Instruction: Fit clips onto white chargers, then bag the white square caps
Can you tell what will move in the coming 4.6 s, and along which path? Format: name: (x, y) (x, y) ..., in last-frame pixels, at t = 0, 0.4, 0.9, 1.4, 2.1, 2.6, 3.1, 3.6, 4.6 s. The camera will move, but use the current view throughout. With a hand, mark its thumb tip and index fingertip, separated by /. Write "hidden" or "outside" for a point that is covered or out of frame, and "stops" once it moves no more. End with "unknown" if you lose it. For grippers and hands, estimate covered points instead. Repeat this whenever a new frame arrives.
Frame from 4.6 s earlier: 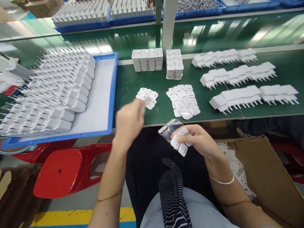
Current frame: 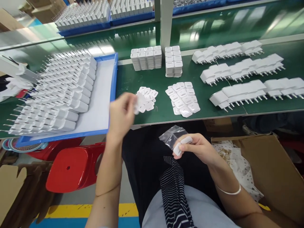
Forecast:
clear film sheet of white caps: (175, 139) (177, 134) (173, 133) (171, 142) (186, 160) hidden hidden hidden hidden
clear film sheet of white caps: (180, 102) (180, 102) (180, 102) (180, 102) (180, 102) (180, 102) (180, 100) (186, 125) (178, 156)
pair of white square caps: (139, 103) (143, 99) hidden hidden hidden hidden hidden hidden hidden
pair of white square caps: (182, 145) (182, 136) (172, 123) (174, 136) (131, 110) (142, 98) hidden hidden hidden
left hand: (138, 100)/(140, 106) (143, 94)/(142, 91) (171, 131)/(171, 119) (176, 143)/(176, 134) (132, 106)/(136, 115) (147, 98)/(142, 97) (184, 119)/(187, 107) (178, 139)/(187, 137) (170, 141)/(172, 130)
right hand: (177, 146)/(174, 147) (176, 139)/(176, 133) (174, 136)/(171, 125) (165, 147)/(163, 150) (183, 158)/(181, 159) unknown

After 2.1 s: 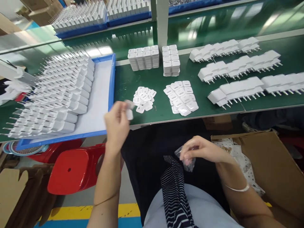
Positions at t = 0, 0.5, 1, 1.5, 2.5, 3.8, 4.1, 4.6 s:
clear film sheet of white caps: (178, 100) (178, 100) (179, 99) (185, 124) (177, 154) (191, 150) (183, 146) (180, 149)
pair of white square caps: (129, 110) (141, 97) hidden hidden hidden hidden hidden hidden
pair of white square caps: hidden hidden hidden hidden hidden (136, 104) (147, 99) hidden
left hand: (130, 106)/(135, 114) (146, 97)/(141, 97) (183, 118)/(185, 105) (177, 138)/(186, 135) (169, 139)/(171, 129) (134, 98)/(135, 103) (152, 101)/(147, 104) (187, 155)/(185, 131)

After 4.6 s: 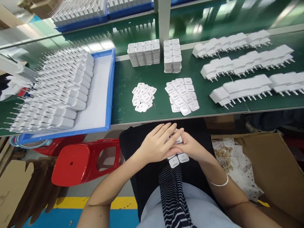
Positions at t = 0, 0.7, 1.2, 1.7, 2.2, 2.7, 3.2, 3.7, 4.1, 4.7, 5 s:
clear film sheet of white caps: (177, 149) (166, 147) (166, 149) (175, 146) (171, 151) (170, 138) (168, 149) (170, 144) (171, 143) (176, 145) (168, 141)
pair of white square caps: hidden hidden hidden (130, 119) (148, 99) hidden hidden hidden hidden hidden hidden
pair of white square caps: hidden hidden hidden hidden hidden hidden hidden (166, 136) (128, 97) hidden hidden
pair of white square caps: hidden hidden hidden hidden hidden hidden hidden (171, 147) (177, 151) (176, 144) (167, 139)
left hand: (184, 155)/(183, 131) (170, 150)/(174, 134) (167, 147)/(173, 137) (130, 114)/(135, 114) (162, 110)/(153, 91) (170, 144)/(174, 128) (170, 145)/(178, 140) (167, 133)/(173, 139) (126, 103)/(130, 92) (176, 145)/(177, 131) (165, 142)/(167, 131)
right hand: (166, 147)/(165, 138) (166, 150)/(163, 149) (167, 152)/(163, 150) (177, 150)/(176, 149) (172, 152)/(169, 148) (171, 149)/(166, 139) (171, 152)/(167, 150) (173, 151)/(169, 148) (178, 153)/(173, 148) (174, 144)/(174, 141) (171, 151)/(162, 137)

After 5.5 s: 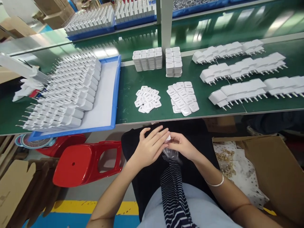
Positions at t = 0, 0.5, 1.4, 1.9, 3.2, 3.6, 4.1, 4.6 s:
clear film sheet of white caps: (170, 148) (165, 148) (196, 140) hidden hidden hidden hidden hidden
clear film sheet of white caps: (181, 101) (181, 101) (181, 101) (181, 101) (179, 108) (181, 120) (177, 134) (174, 141)
pair of white square caps: (167, 137) (166, 141) (138, 118) (160, 108) hidden hidden hidden hidden
left hand: (166, 144)/(172, 134) (164, 142)/(171, 138) (139, 113)/(143, 113) (160, 101)/(160, 92) (175, 127)/(187, 111) (177, 122)/(186, 114) (178, 151)/(190, 149) (179, 149)/(179, 127)
right hand: (164, 146)/(162, 142) (163, 149)/(164, 153) (197, 140)/(193, 139) (215, 152)/(218, 151) (191, 112)/(186, 105) (194, 124)/(197, 113) (183, 135)/(174, 138) (174, 141)/(172, 137)

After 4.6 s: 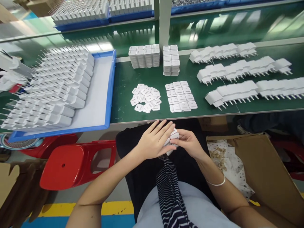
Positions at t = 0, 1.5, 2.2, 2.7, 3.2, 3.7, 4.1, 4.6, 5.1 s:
clear film sheet of white caps: (171, 141) (187, 146) (178, 143) (173, 137) (170, 147) (173, 144) (183, 133) (178, 131) (168, 137)
pair of white square caps: hidden (161, 118) (154, 99) hidden hidden hidden hidden hidden hidden
pair of white square caps: hidden hidden hidden hidden hidden (167, 135) (146, 100) (149, 94) hidden
left hand: (175, 148)/(176, 127) (153, 112)/(157, 113) (163, 98)/(157, 87) (171, 140)/(177, 126) (171, 137)/(177, 139) (164, 128)/(167, 131) (144, 94)/(145, 99) (155, 90)/(151, 90) (166, 140)/(170, 124)
right hand: (171, 141)/(168, 137) (189, 147)/(187, 144) (176, 142)/(173, 139) (172, 144)/(169, 137) (169, 147)/(166, 148) (175, 148)/(170, 145) (183, 135)/(180, 131) (177, 132)/(174, 129) (170, 143)/(164, 137)

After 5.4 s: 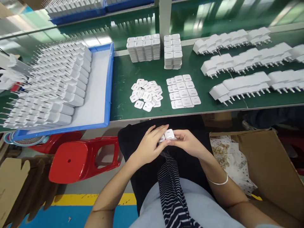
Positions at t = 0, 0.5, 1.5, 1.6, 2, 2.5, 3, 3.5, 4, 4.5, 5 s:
clear film sheet of white caps: (168, 136) (169, 139) (176, 132) (175, 132) (177, 125) (165, 150) (170, 144) (173, 147) (187, 146) hidden hidden
pair of white square caps: hidden hidden (178, 137) (177, 136) (173, 130) (162, 148) (169, 136) (171, 138) (178, 134) (142, 89) hidden
left hand: (169, 141)/(171, 127) (170, 139)/(174, 132) (134, 88)/(135, 92) (139, 86)/(139, 90) (170, 130)/(169, 125) (162, 149)/(159, 152) (171, 144)/(172, 131) (168, 135)/(172, 135) (175, 132)/(177, 134) (147, 91)/(148, 98) (189, 107)/(190, 92)
right hand: (167, 143)/(163, 138) (168, 142)/(165, 138) (178, 137)/(175, 131) (177, 135)/(174, 130) (181, 128)/(174, 124) (169, 159)/(165, 147) (168, 143)/(165, 141) (171, 144)/(168, 146) (186, 144)/(184, 147) (212, 137)/(213, 135) (210, 150)/(212, 147)

